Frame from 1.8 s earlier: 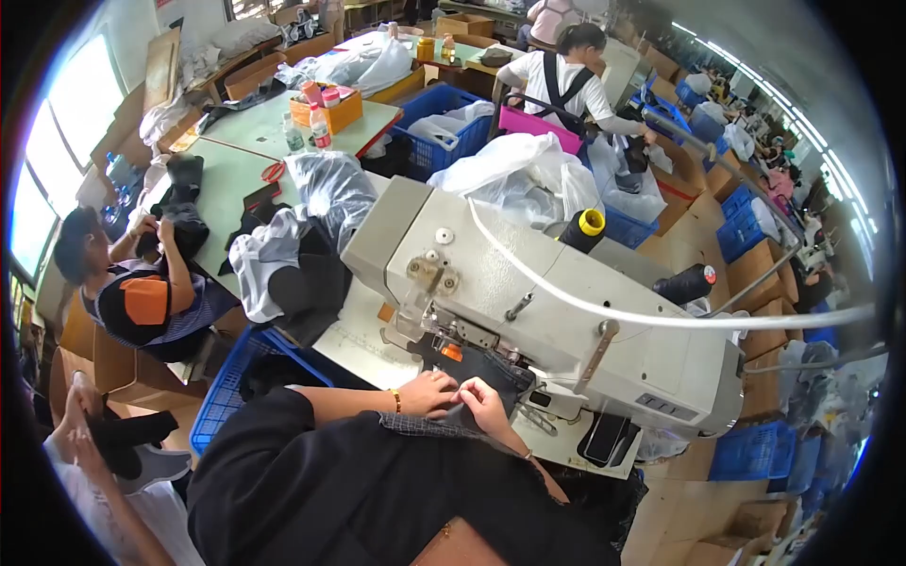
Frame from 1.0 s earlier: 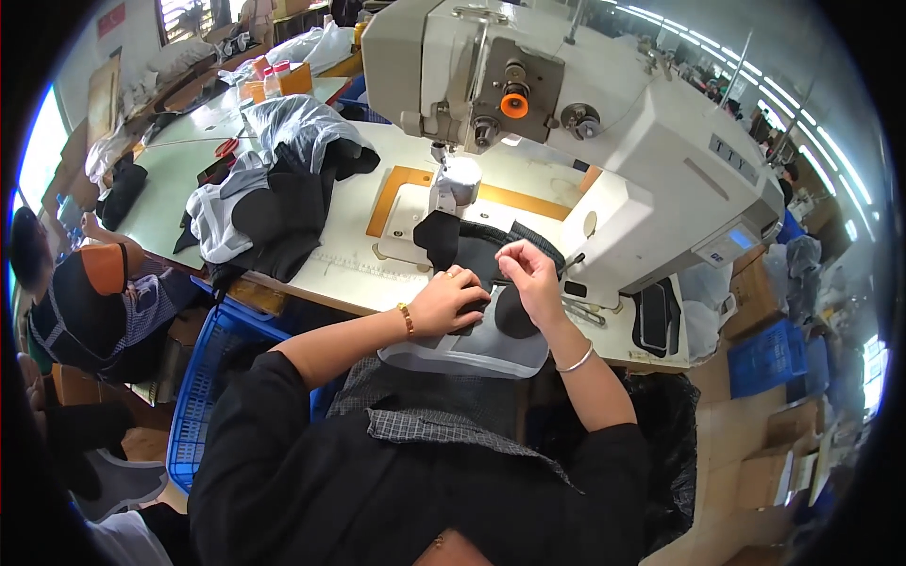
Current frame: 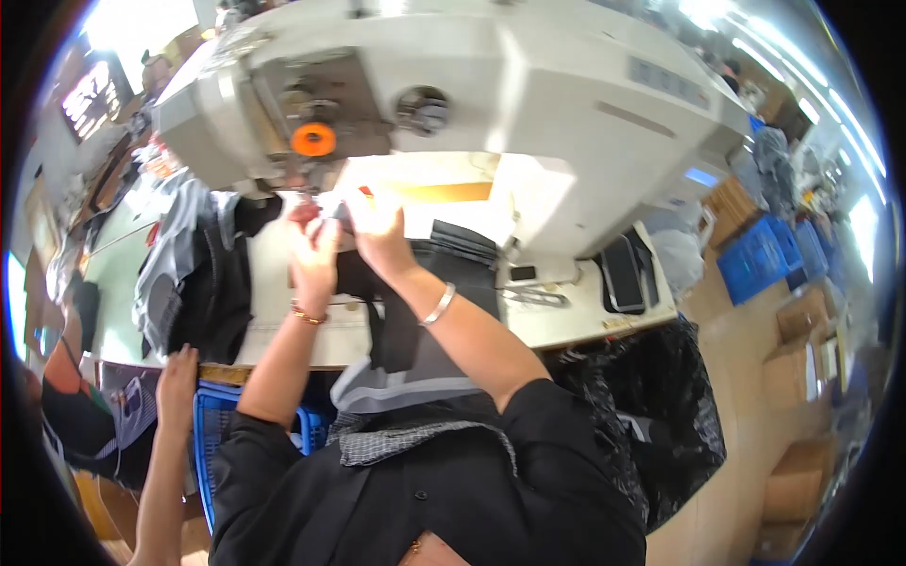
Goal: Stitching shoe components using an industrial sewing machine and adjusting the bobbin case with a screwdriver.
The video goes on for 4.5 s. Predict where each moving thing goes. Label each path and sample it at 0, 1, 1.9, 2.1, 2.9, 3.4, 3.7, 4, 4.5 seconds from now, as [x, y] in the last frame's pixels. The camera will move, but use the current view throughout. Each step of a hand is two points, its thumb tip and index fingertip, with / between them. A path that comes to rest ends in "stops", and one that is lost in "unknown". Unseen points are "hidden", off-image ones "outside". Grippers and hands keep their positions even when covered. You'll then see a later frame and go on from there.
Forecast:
left hand: [337, 224]/[313, 207] [336, 459]/[338, 450] [345, 445]/[351, 437] [332, 363]/[336, 358] [337, 200]/[317, 186] [329, 203]/[313, 187] [332, 210]/[329, 199] [338, 206]/[332, 202] [341, 204]/[333, 197]
right hand: [347, 205]/[350, 195] [354, 202]/[356, 200] [342, 203]/[345, 199] [353, 195]/[354, 194] [357, 190]/[365, 188] [379, 201]/[383, 193] [366, 199]/[365, 193] [358, 193]/[360, 189] [363, 196]/[367, 197]

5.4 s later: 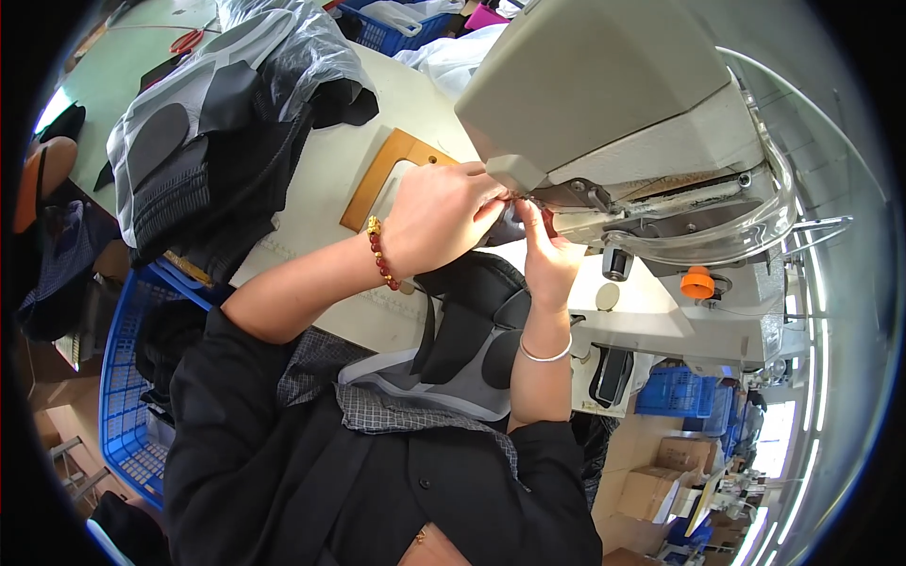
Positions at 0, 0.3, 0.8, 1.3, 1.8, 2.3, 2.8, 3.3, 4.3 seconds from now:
left hand: [503, 205]/[500, 194] [489, 201]/[492, 195] [490, 189]/[509, 172] [490, 196]/[501, 185] [491, 209]/[494, 199] [496, 204]/[488, 201] [496, 208]/[494, 199] [496, 200]/[505, 186] [484, 198]/[481, 189]
right hand: [520, 208]/[526, 198] [516, 207]/[522, 195] [519, 203]/[523, 193] [519, 203]/[525, 195] [521, 204]/[525, 194] [519, 204]/[523, 200] [526, 199]/[525, 197] [522, 201]/[523, 195] [501, 205]/[498, 190]

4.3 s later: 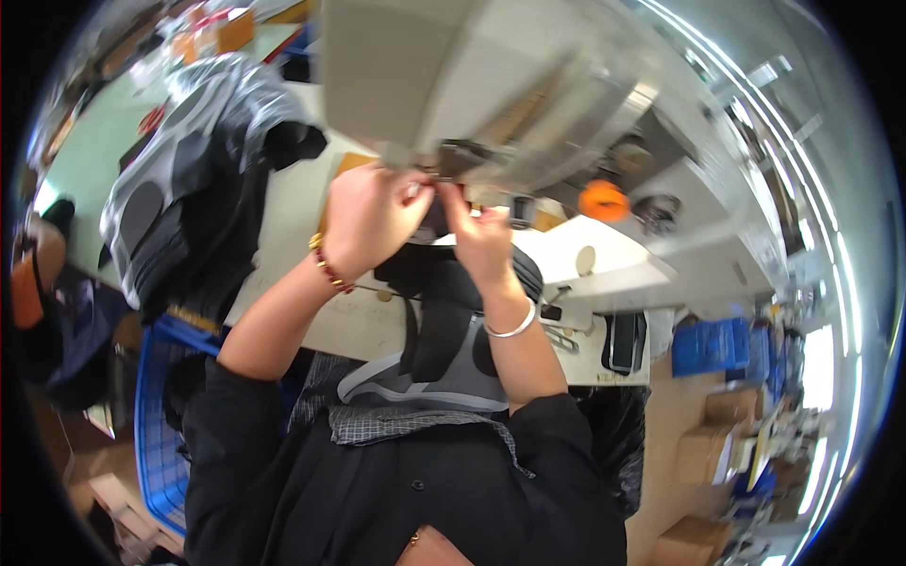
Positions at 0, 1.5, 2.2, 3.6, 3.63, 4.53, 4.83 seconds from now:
metal thread snips: [561, 340] [488, 278] [456, 260] [457, 199] [456, 198] [465, 230] [463, 225]
right hand: [445, 196]/[439, 183] [481, 276]/[456, 261] [453, 218]/[437, 205] [455, 207]/[460, 200] [458, 207]/[460, 199] [464, 206]/[462, 207] [460, 205]/[462, 208]

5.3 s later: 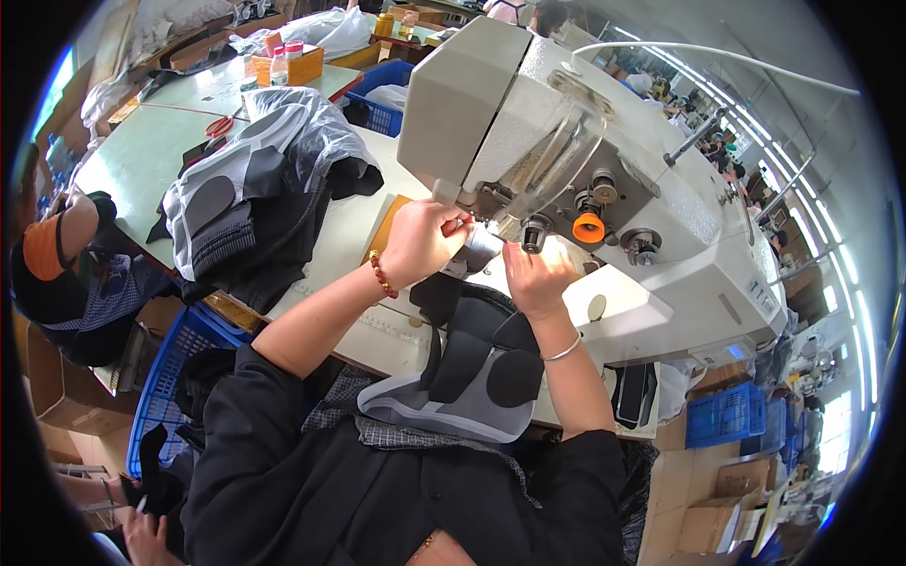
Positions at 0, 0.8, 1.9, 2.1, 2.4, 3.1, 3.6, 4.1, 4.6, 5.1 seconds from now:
metal thread snips: [501, 238] [496, 234] [502, 257] [491, 277] [501, 244] [501, 248] [500, 248] [487, 277] [483, 278] [492, 279]
right hand: [511, 245]/[521, 254] [507, 244]/[516, 254] [503, 241]/[489, 241] [492, 251]/[480, 251] [497, 243]/[505, 245] [495, 242]/[502, 244] [494, 241]/[498, 244] [488, 239]/[477, 252] [479, 244]/[475, 256] [491, 240]/[479, 253]

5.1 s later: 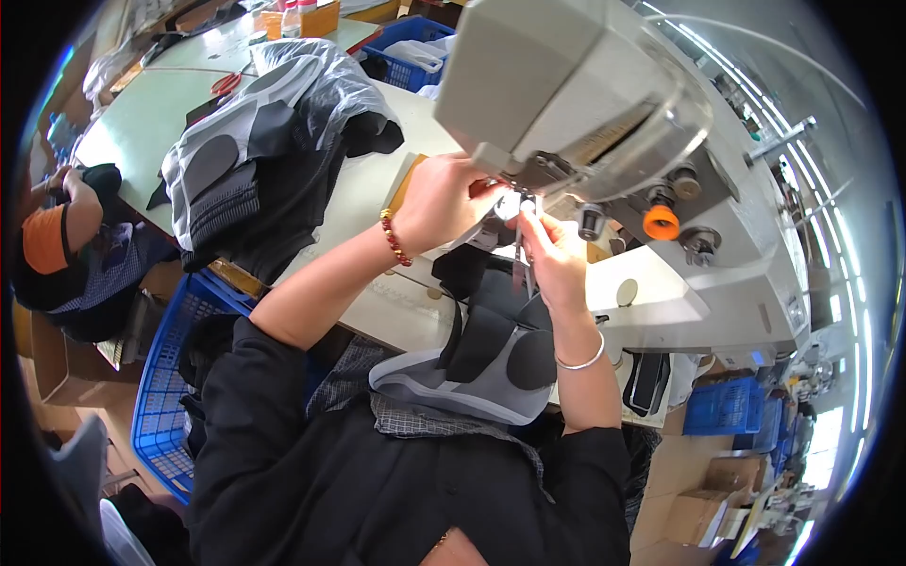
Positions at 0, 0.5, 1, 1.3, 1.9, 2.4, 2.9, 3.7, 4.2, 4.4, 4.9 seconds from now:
metal thread snips: [522, 255] [521, 250] [511, 254] [510, 255] [514, 272] [543, 306] [552, 267] [512, 220] [510, 258] [487, 242] [495, 244]
left hand: [497, 192]/[498, 184] [504, 202]/[501, 195] [503, 200]/[502, 195] [504, 202]/[499, 198] [492, 198]/[494, 185] [488, 195]/[484, 182] [487, 184]/[486, 177] [495, 197]/[495, 189] [487, 204]/[479, 200] [489, 208]/[478, 207] [493, 208]/[494, 201]
right hand: [524, 211]/[510, 225] [526, 213]/[512, 225] [521, 208]/[507, 230] [523, 202]/[504, 226] [520, 236]/[502, 252] [570, 299]/[553, 297] [530, 273]/[540, 270] [501, 209]/[510, 189] [521, 216]/[520, 205] [504, 224]/[501, 193] [501, 220]/[503, 192]

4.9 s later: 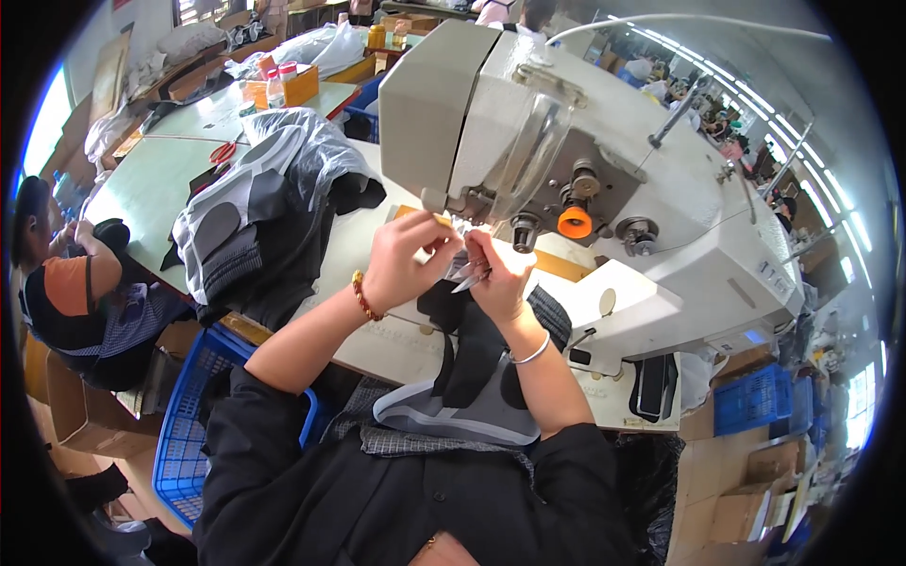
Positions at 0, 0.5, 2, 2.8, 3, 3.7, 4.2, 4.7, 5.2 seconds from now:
metal thread snips: [471, 277] [465, 267] [474, 307] [538, 288] [520, 300] [520, 288] [520, 279] [517, 281] [503, 260]
left hand: [458, 245]/[457, 239] [469, 175]/[493, 184] [454, 273]/[468, 267] [472, 261]/[467, 257] [475, 267]/[467, 263] [479, 269]/[477, 260] [470, 273]/[480, 263] [468, 262]/[469, 254] [464, 244]/[465, 232]
right hand: [475, 256]/[470, 230] [467, 241]/[465, 236] [463, 279]/[465, 272] [514, 275]/[510, 275] [504, 295]/[498, 292] [506, 275]/[501, 273] [492, 271]/[497, 272] [496, 266]/[494, 268] [489, 250]/[489, 244]

